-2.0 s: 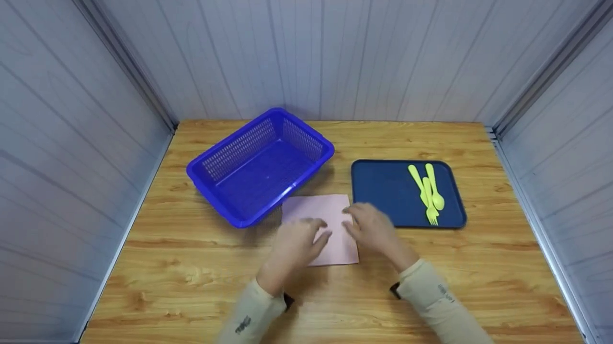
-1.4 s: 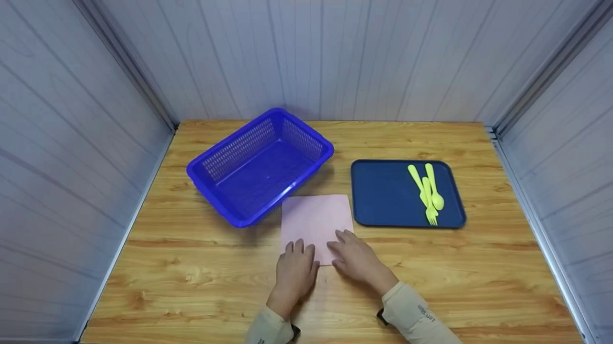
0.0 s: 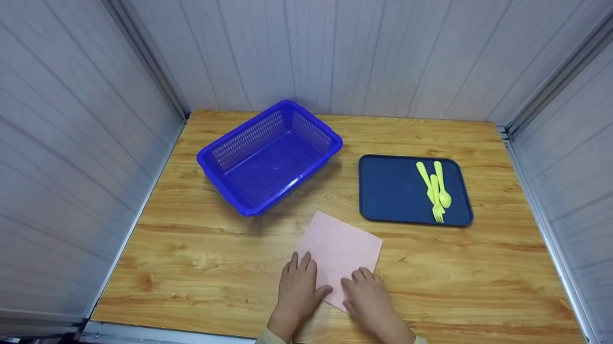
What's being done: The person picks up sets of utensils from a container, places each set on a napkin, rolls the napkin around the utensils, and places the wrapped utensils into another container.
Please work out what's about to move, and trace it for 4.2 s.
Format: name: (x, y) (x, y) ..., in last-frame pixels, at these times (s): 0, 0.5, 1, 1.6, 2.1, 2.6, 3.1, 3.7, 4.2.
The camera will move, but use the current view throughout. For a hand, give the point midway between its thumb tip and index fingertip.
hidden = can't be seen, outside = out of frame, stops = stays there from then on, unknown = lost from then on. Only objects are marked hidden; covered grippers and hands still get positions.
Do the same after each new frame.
yellow plastic fork: (436, 199) (436, 199) (436, 199) (435, 195) (431, 187) (411, 188) (376, 198) (324, 215) (326, 224)
left hand: (320, 274) (316, 260) stops
right hand: (341, 290) (338, 270) (347, 256) (432, 197) (431, 193) (416, 187) (370, 197) (321, 216) (322, 227)

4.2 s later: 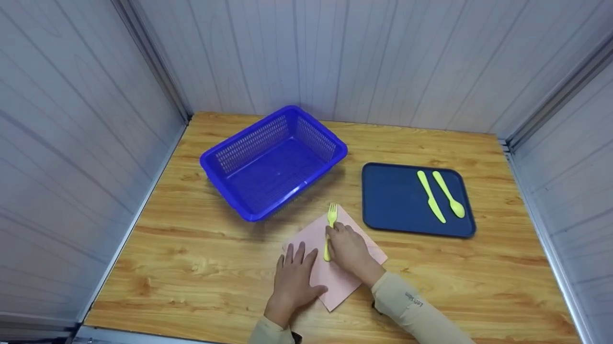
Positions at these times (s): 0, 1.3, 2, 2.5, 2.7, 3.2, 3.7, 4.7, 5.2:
yellow plastic knife: (430, 197) (430, 197) (430, 197) (426, 189) (424, 189) (426, 198) (401, 200) (391, 206) (386, 209)
right hand: (325, 234) (316, 248) (331, 231) (413, 193) (417, 191) (400, 195) (399, 202) (397, 209) (384, 206)

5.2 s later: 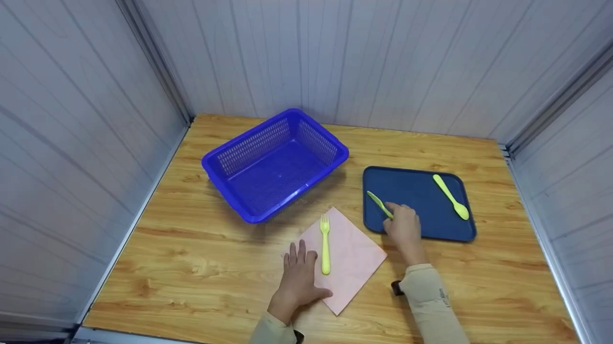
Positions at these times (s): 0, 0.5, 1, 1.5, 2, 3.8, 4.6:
yellow plastic knife: (387, 212) (387, 227) (350, 236) (336, 239) stops
yellow plastic spoon: (451, 197) (451, 197) (451, 197) (451, 197) (451, 197) hidden (400, 202)
right hand: (385, 209) (385, 227) (345, 239) (329, 245) (329, 256) unknown

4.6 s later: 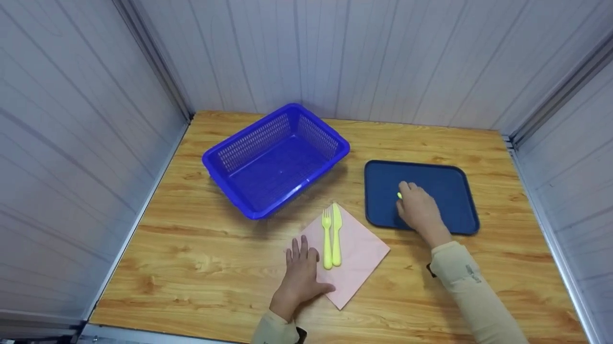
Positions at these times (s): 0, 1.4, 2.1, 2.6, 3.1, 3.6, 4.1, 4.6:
yellow plastic spoon: (402, 196) (389, 230) (347, 236) (342, 235) (342, 236) (350, 234) stops
left hand: (324, 273) (324, 274) (326, 275) (327, 274) (327, 274) (326, 271) (325, 265) (322, 257)
right hand: (398, 195) (385, 228) (346, 234) (343, 235) (345, 235) (345, 287) (343, 281) (344, 252)

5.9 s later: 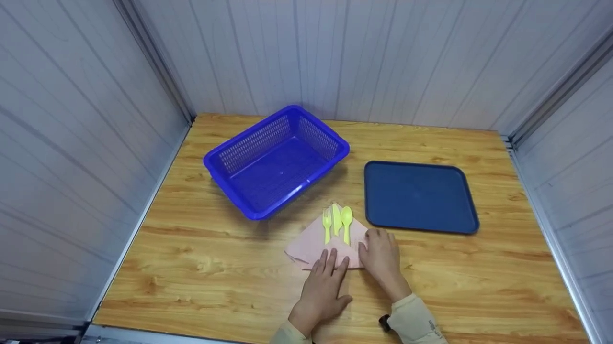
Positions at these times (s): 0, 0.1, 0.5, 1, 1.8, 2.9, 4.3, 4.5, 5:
pink napkin: (336, 247) (336, 247) (335, 247) (330, 245) (327, 242) (326, 240) stops
right hand: (360, 240) (365, 239) (361, 246) (348, 250) (332, 256) (324, 250) (326, 228) (328, 217) (320, 235)

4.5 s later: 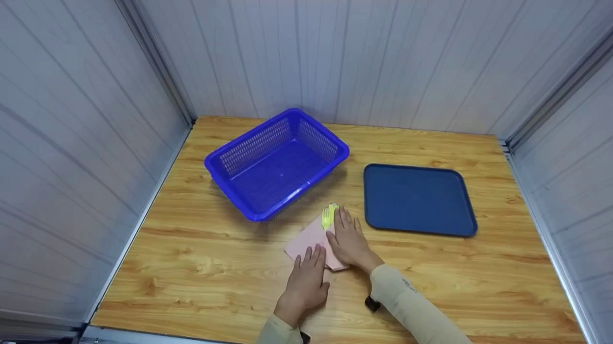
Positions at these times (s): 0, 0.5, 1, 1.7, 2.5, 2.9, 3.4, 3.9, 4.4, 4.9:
pink napkin: (324, 241) (321, 242) (321, 241) (320, 241) (322, 241) (326, 239) (333, 235) stops
left hand: (322, 263) (323, 264) (310, 252) (293, 245) (302, 255) (314, 247) (334, 242) (342, 249) stops
right hand: (328, 219) (320, 237) (322, 248) (323, 249) (323, 246) (320, 244) (333, 240) (342, 239) stops

